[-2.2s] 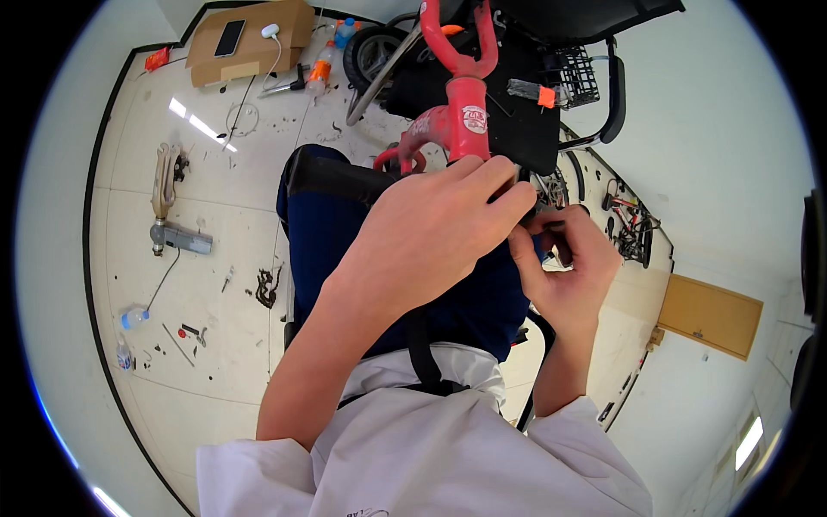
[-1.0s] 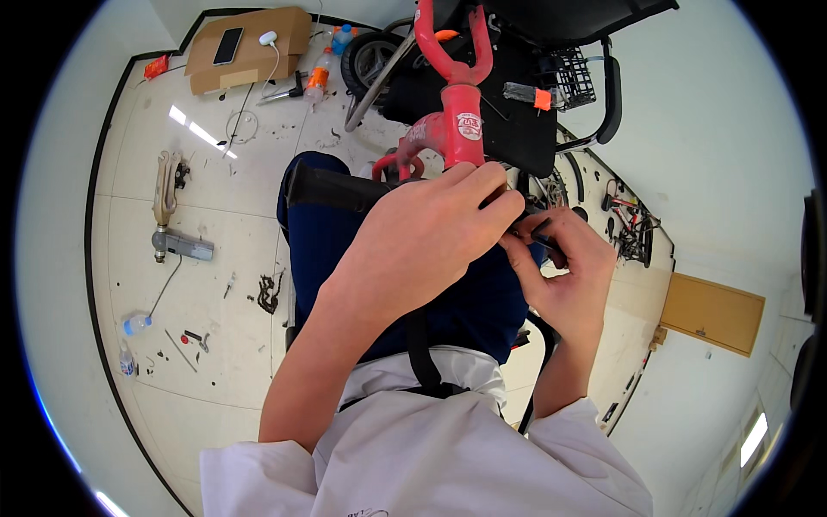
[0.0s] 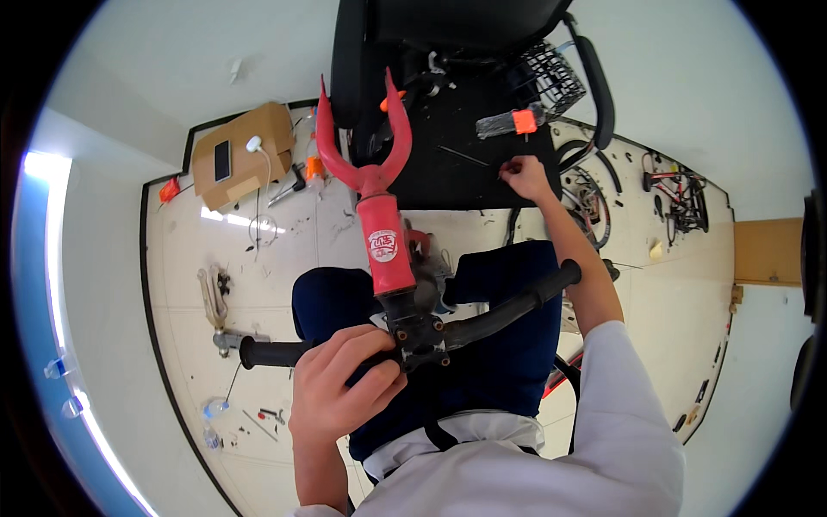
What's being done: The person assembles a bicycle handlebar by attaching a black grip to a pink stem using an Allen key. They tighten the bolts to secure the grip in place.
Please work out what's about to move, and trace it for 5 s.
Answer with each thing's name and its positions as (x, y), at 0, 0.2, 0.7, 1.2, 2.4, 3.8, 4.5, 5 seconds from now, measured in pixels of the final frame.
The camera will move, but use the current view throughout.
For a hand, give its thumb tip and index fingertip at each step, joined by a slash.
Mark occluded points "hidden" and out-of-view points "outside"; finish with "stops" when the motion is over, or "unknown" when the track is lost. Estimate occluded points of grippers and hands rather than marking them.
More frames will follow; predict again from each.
pink bicycle fork with black handlebar: (394, 284) (393, 279) (401, 278) (395, 288) (405, 276) (411, 277) (389, 283) (397, 271)
black Allen key: (489, 355) (489, 353) (489, 347) (506, 331) (510, 331) (454, 348) (489, 329) (448, 346)
left hand: (396, 371)/(391, 369) (395, 368)/(386, 362) (403, 346)/(399, 346) (411, 348)/(401, 350) (397, 349)/(390, 340) (392, 342)/(380, 337) (399, 345)/(388, 345) (385, 339)/(368, 340)
right hand: (501, 174)/(505, 170) (502, 157)/(513, 160) (442, 340)/(469, 332) (459, 340)/(474, 334) (474, 351)/(480, 341) (431, 348)/(437, 330) (466, 344)/(467, 336) (428, 346)/(430, 326)

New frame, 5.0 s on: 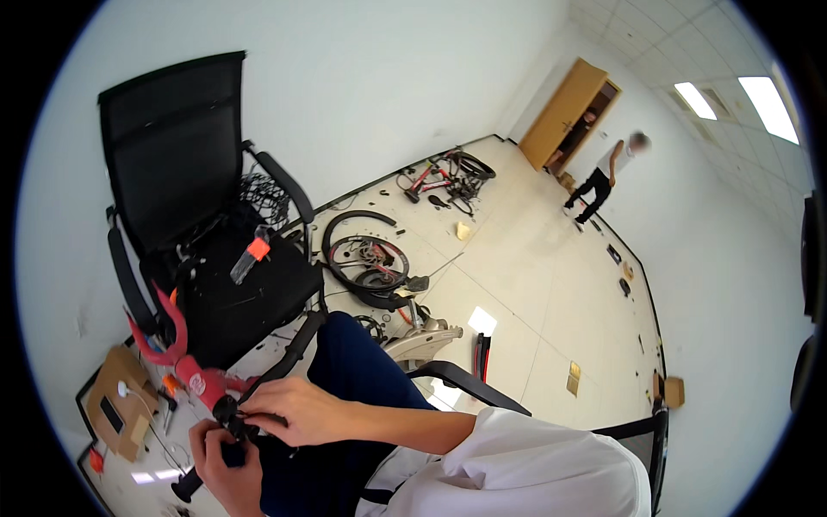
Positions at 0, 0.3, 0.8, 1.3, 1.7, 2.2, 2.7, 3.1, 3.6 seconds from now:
black Allen key: (267, 417) (257, 420) (280, 409) (275, 386) (296, 390) (291, 388) (290, 387) (267, 388) (281, 385)
right hand: (256, 425)/(246, 412) (252, 428)/(243, 413) (259, 423)/(259, 405) (268, 411)/(250, 404) (269, 410)/(274, 402) (275, 409)/(265, 403) (274, 410)/(265, 400) (266, 410)/(255, 397) (275, 401)/(264, 399)

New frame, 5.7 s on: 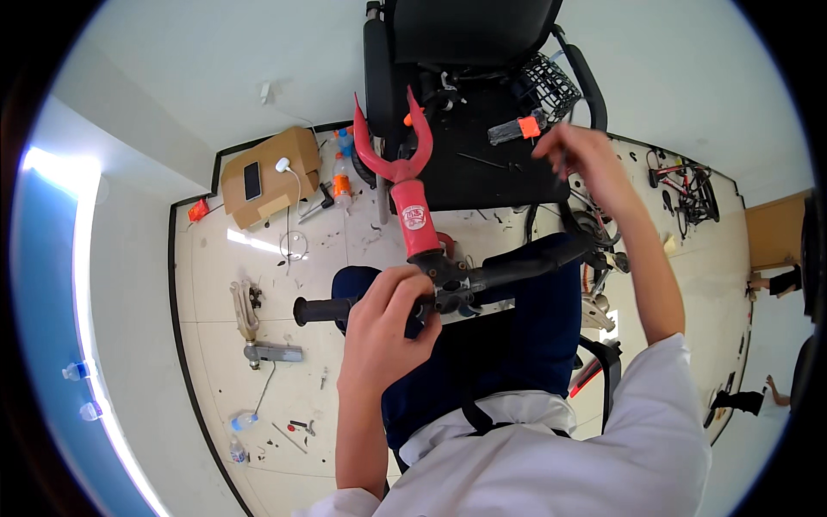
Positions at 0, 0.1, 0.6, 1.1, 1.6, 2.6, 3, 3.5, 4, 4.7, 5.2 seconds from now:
pink bicycle fork with black handlebar: (421, 247) (423, 247) (404, 254) (410, 253) (412, 248) (418, 243) (416, 241) (408, 242) (398, 190) (411, 185) (402, 189)
black Allen key: (562, 153) (521, 213) (504, 238) (504, 239) (485, 235) (455, 240) (431, 243) (420, 232) hidden hidden hidden
left hand: (430, 310)/(429, 295) (433, 306)/(442, 285) (421, 313)/(436, 288) (426, 310)/(441, 287) (439, 310)/(454, 283) (459, 298)/(428, 255) (461, 294)/(433, 259) (454, 296)/(400, 248) (370, 260)/(358, 237) (383, 257)/(374, 266) (369, 253)/(362, 263)
right hand: (558, 127)/(543, 156) (509, 209)/(501, 234) (478, 253)/(476, 251) (473, 262)/(477, 252) (465, 262)/(471, 253) (435, 268)/(449, 254) (437, 263)/(433, 249) (427, 267)/(430, 259) (397, 271)/(382, 250) (357, 259)/(369, 242) (364, 279)/(386, 273)

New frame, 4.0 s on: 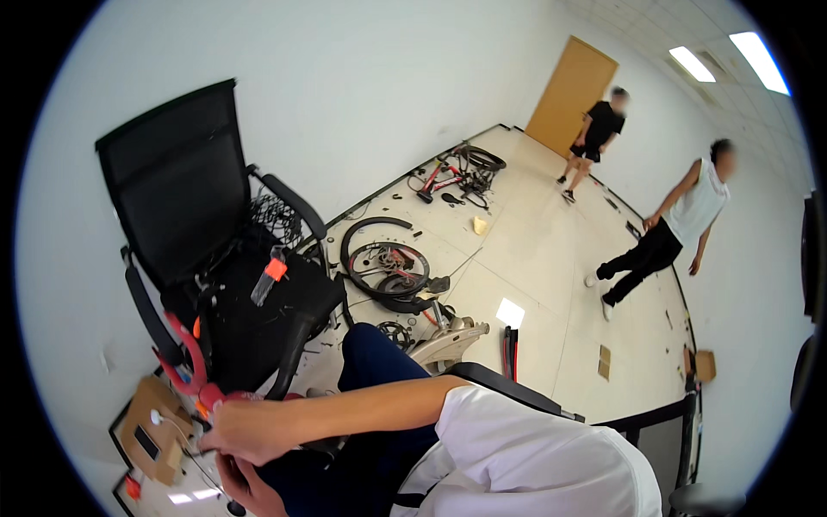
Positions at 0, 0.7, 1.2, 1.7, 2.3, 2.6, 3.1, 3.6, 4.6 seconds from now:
pink bicycle fork with black handlebar: (213, 398) (215, 390) (214, 395) (220, 399) (240, 434) (238, 430) (239, 426) (236, 430) (233, 429)
left hand: (233, 454)/(217, 444) (235, 448)/(241, 456) (227, 451)/(235, 458) (239, 460)/(232, 464) (272, 443)/(246, 431) (274, 442)/(249, 432) (272, 439)/(248, 434) (275, 438)/(244, 439) (278, 436)/(241, 438)
right hand: (235, 454)/(217, 447) (203, 461)/(201, 448) (209, 471)/(220, 461) (193, 480)/(182, 465) (198, 450)/(210, 447) (200, 433)/(194, 425) (165, 399)/(172, 415) (251, 438)/(256, 420) (259, 423)/(251, 422)

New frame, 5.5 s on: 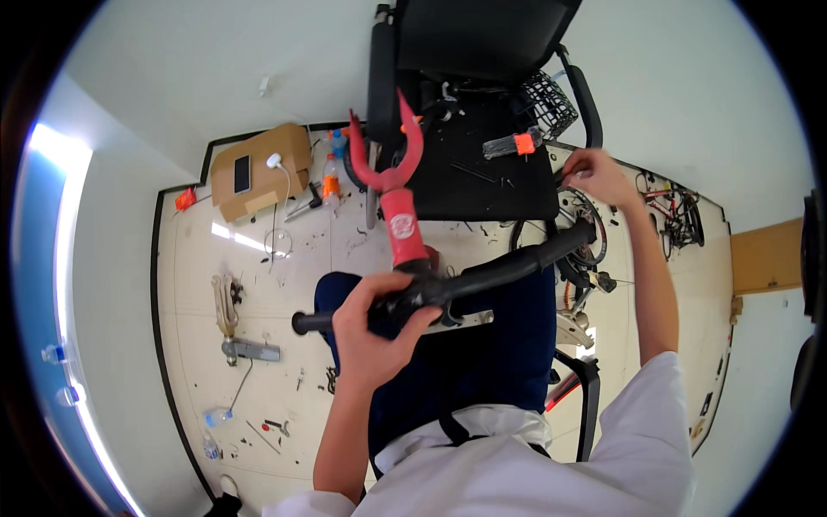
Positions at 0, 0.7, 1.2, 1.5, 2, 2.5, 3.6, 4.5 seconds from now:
pink bicycle fork with black handlebar: (411, 256) (415, 251) (415, 257) (406, 254) (393, 245) (412, 226) (404, 249) (403, 257)
black Allen key: hidden hidden (428, 256) (428, 251) hidden hidden (444, 238) (438, 242)
left hand: (433, 311)/(407, 285) (452, 309)/(408, 273) (421, 291)/(416, 281) (425, 285)/(417, 275) (436, 273)/(431, 256) (441, 255)/(431, 237) (439, 293)/(420, 267) (434, 291)/(416, 276)
right hand: (570, 181)/(567, 175) (550, 156)/(548, 149) (439, 198)/(405, 193) (430, 209)/(400, 208) (456, 217)/(428, 214) (425, 250)/(427, 223) (429, 263)/(415, 246) (425, 268)/(425, 257)

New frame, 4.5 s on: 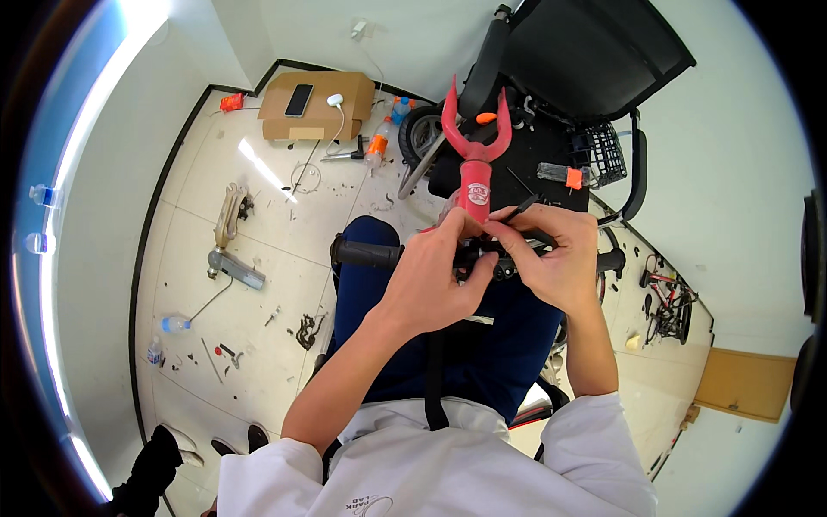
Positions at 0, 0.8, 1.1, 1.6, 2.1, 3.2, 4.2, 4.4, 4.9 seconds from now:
black Allen key: (516, 212) (512, 217) (513, 219) (506, 226) (509, 220) hidden (581, 226) hidden hidden
left hand: (489, 256)/(478, 236) (489, 247)/(479, 241) (491, 250)/(481, 244) (496, 261)/(483, 243) (493, 262)/(480, 238) (494, 262)/(481, 239) (497, 259)/(480, 238) (497, 262)/(473, 231) (496, 281)/(478, 229)
right hand: (494, 230)/(498, 221) (526, 226)/(541, 193) (527, 220)/(535, 194) (553, 214)/(524, 213) (531, 184)/(530, 192) (493, 212)/(453, 197) (590, 151)/(541, 176) (494, 207)/(509, 213) (497, 241)/(504, 233)

